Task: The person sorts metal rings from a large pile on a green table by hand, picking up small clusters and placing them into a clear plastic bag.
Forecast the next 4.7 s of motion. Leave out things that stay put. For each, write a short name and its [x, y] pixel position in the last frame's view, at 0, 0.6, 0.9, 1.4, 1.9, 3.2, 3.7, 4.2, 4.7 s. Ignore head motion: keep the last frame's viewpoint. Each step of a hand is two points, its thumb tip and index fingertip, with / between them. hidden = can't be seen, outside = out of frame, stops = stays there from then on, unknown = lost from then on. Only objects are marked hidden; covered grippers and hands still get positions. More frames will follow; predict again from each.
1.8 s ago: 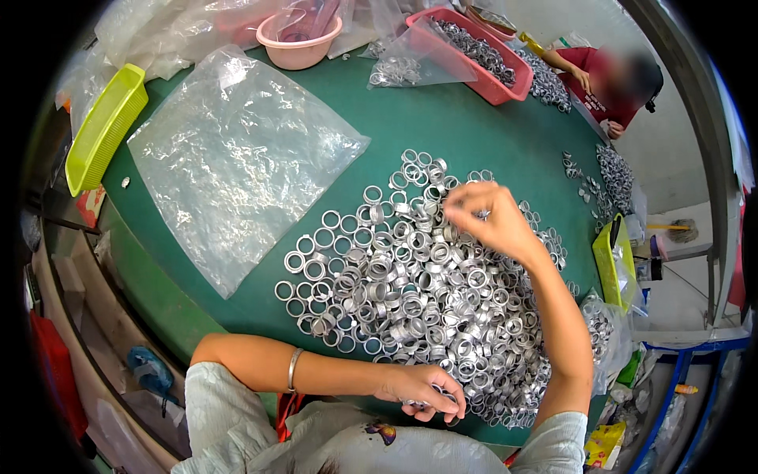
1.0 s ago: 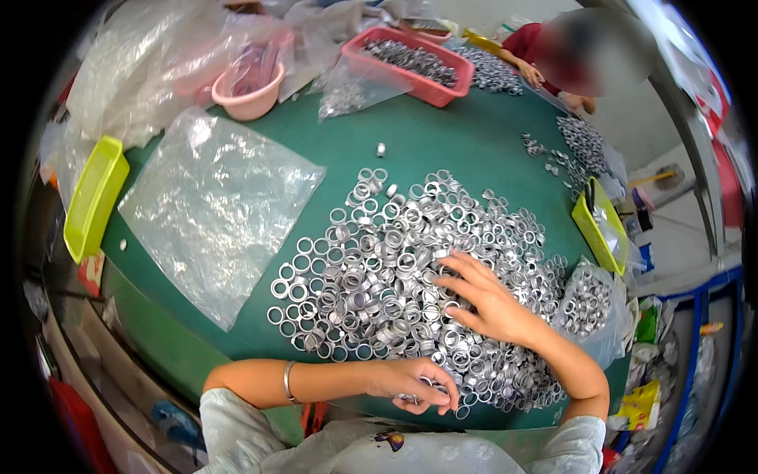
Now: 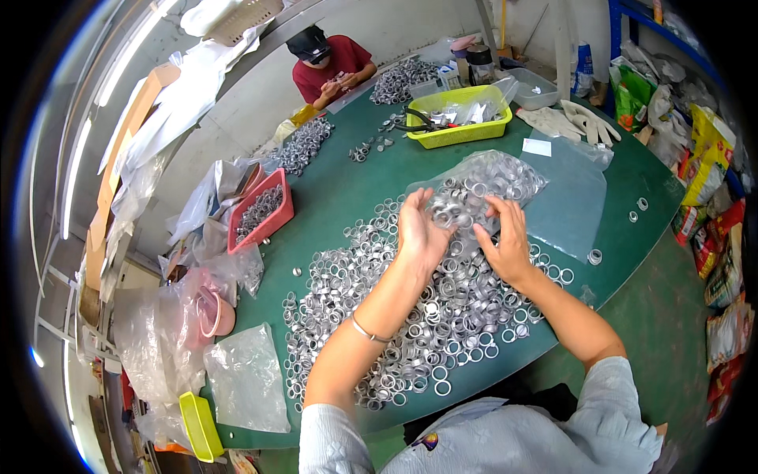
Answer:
clear plastic bag of rings: [483, 192] [470, 195] [466, 203] [481, 207] [479, 199] stops
single metal ring: [296, 271] [296, 271] [296, 271] [308, 266] [321, 261] hidden hidden hidden hidden
handful of metal rings: hidden hidden hidden hidden hidden hidden [396, 231] [386, 251] [397, 262]
left hand: [422, 198]/[433, 193] [290, 270]/[280, 262] [285, 251]/[268, 245] [331, 239]/[330, 227] [319, 258]/[317, 247] [405, 264]/[407, 257] [401, 246]/[399, 238] [393, 253]/[388, 249] [410, 271]/[399, 269]
right hand: [474, 229]/[485, 198] [487, 247]/[486, 227] [506, 234]/[503, 221] [518, 229]/[514, 222] [512, 216]/[507, 212] [469, 236]/[467, 230] [472, 240]/[471, 233] stops

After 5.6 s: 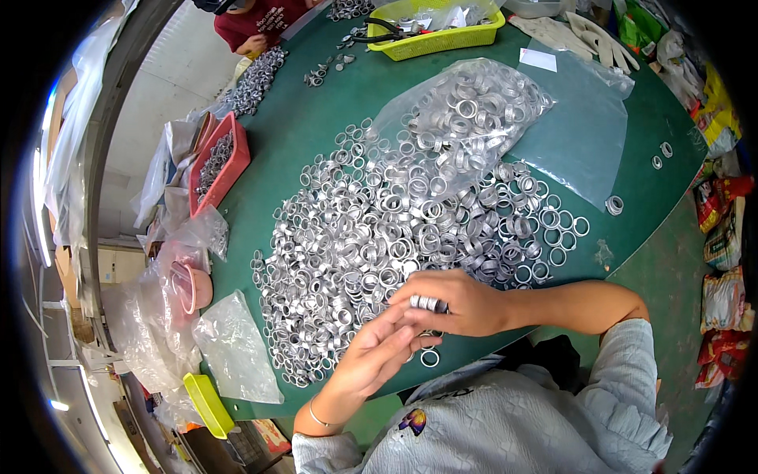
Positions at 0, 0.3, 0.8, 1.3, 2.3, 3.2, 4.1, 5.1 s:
handful of metal rings: [429, 305] [426, 322] [448, 364] [443, 372] [410, 362] hidden hidden hidden
left hand: [404, 323]/[426, 301] [391, 310]/[419, 295] [457, 345]/[475, 329] [454, 354]/[471, 334] [411, 370]/[411, 356] [368, 371]/[364, 360] [412, 371]/[412, 358] [320, 345]/[311, 339]
right hand: [409, 320]/[394, 302] [411, 328]/[402, 310] [502, 277]/[502, 243] [493, 259]/[502, 235] [451, 292]/[442, 277] [411, 329]/[375, 313] [354, 303]/[333, 284] [330, 285]/[317, 276]

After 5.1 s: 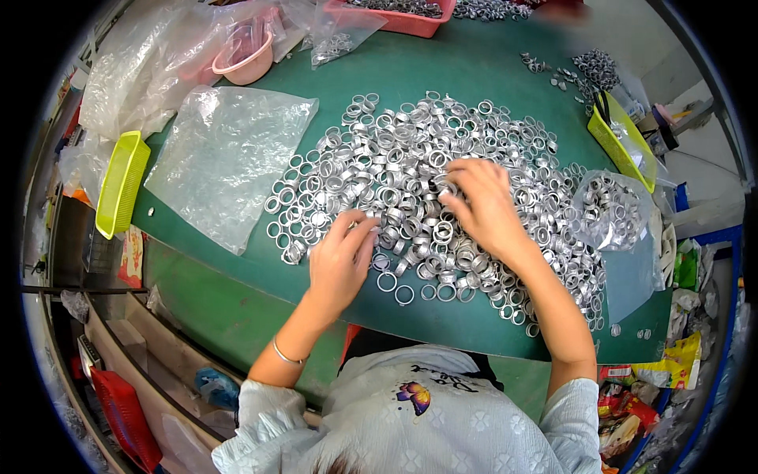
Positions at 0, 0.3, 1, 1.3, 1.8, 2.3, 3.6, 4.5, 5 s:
handful of metal rings: hidden hidden [392, 145] [397, 151] [387, 142] [390, 151] [413, 202] [395, 195] [389, 216]
left hand: [373, 235]/[376, 222] [387, 222]/[393, 209] [391, 145]/[393, 135] [390, 154]/[395, 141] [375, 147]/[383, 133] [380, 152]/[387, 132] [398, 205]/[394, 192] [395, 197]/[407, 186] [402, 199]/[420, 188]
right hand: [449, 198]/[453, 181] [431, 217]/[422, 205] [439, 202]/[434, 188] [422, 216]/[407, 204] [405, 211]/[402, 209] [424, 194]/[422, 190] [422, 177]/[414, 204] [446, 199]/[440, 184] [449, 202]/[436, 194]

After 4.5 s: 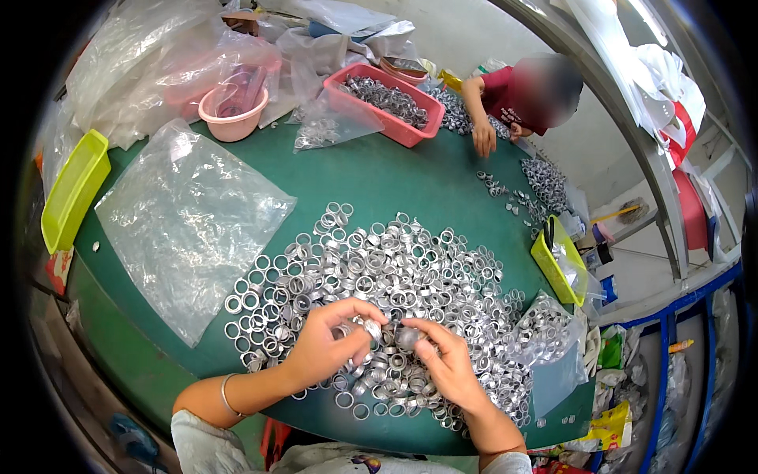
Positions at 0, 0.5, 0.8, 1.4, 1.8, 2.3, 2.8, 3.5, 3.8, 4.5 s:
handful of metal rings: [370, 332] [357, 345] [349, 357] [351, 345] [350, 336] [352, 344] [353, 349] stops
left hand: [370, 334]/[381, 325] [371, 332]/[387, 321] [362, 322]/[379, 333] [353, 318]/[374, 320] [351, 312]/[369, 319] [365, 319]/[382, 313] [365, 317]/[383, 324] [372, 326]/[388, 331] stops
right hand: [414, 340]/[407, 321] [413, 338]/[401, 328] [379, 347]/[370, 328] [399, 336]/[401, 315] [414, 249]/[426, 230] [410, 239]/[416, 232] [403, 236]/[407, 227] [388, 246]/[390, 227] [394, 314]/[391, 286] [397, 271]/[396, 243]

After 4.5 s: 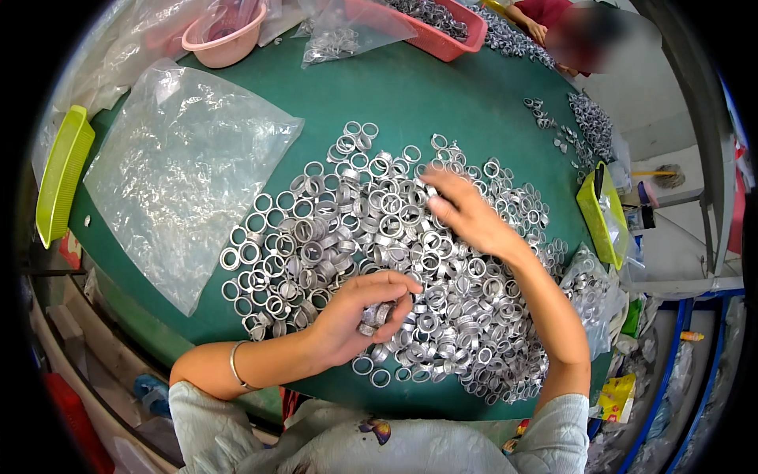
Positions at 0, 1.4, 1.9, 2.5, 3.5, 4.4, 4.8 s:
handful of metal rings: [375, 318] [399, 353] [383, 342] [413, 310] hidden hidden hidden
left hand: [398, 289]/[418, 293] [433, 353]/[450, 354] [404, 297]/[432, 337] [444, 286]/[447, 280] [578, 294]/[576, 301] [551, 308]/[561, 303] [469, 357]/[502, 335]
right hand: [430, 211]/[430, 175] [457, 289]/[449, 266] [507, 310]/[504, 306] [547, 366]/[551, 364] [586, 308]/[590, 301] [605, 336]/[603, 331] [555, 384]/[559, 384]

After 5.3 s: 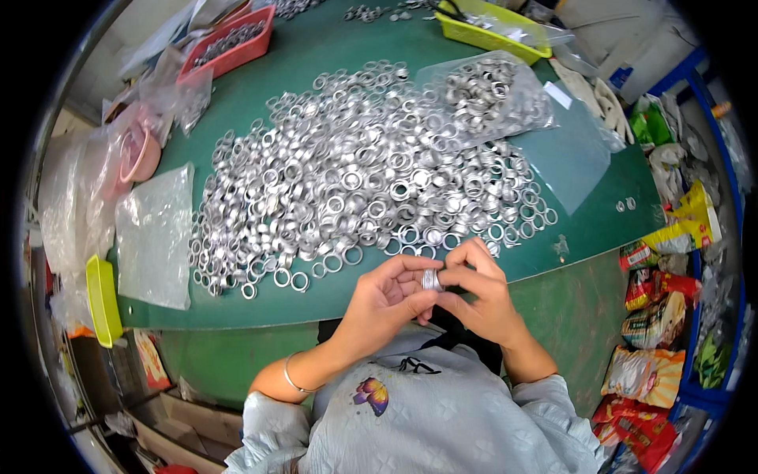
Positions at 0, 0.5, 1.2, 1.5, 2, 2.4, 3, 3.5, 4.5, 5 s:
nested metal rings: [431, 280] [428, 396] [410, 291] [384, 270] [329, 291] hidden hidden hidden hidden hidden
single metal ring: hidden hidden hidden hidden hidden [394, 201] [349, 285] [347, 314] [356, 311] [357, 311]
left hand: [436, 300]/[442, 268] [421, 412]/[429, 371] [378, 329]/[370, 291] [354, 323]/[349, 299] [327, 287]/[338, 271] [317, 275]/[303, 238] [343, 273]/[364, 259] [355, 295]/[367, 274] [360, 284]/[377, 272] [362, 290]/[376, 271]
right hand: [434, 300]/[442, 289] [449, 393]/[431, 387] [405, 305]/[399, 298] [388, 286]/[391, 281] [376, 280]/[366, 266] [393, 213]/[401, 201] [363, 262]/[355, 247] [364, 252]/[349, 231] [350, 241]/[341, 220] [349, 219]/[347, 212]

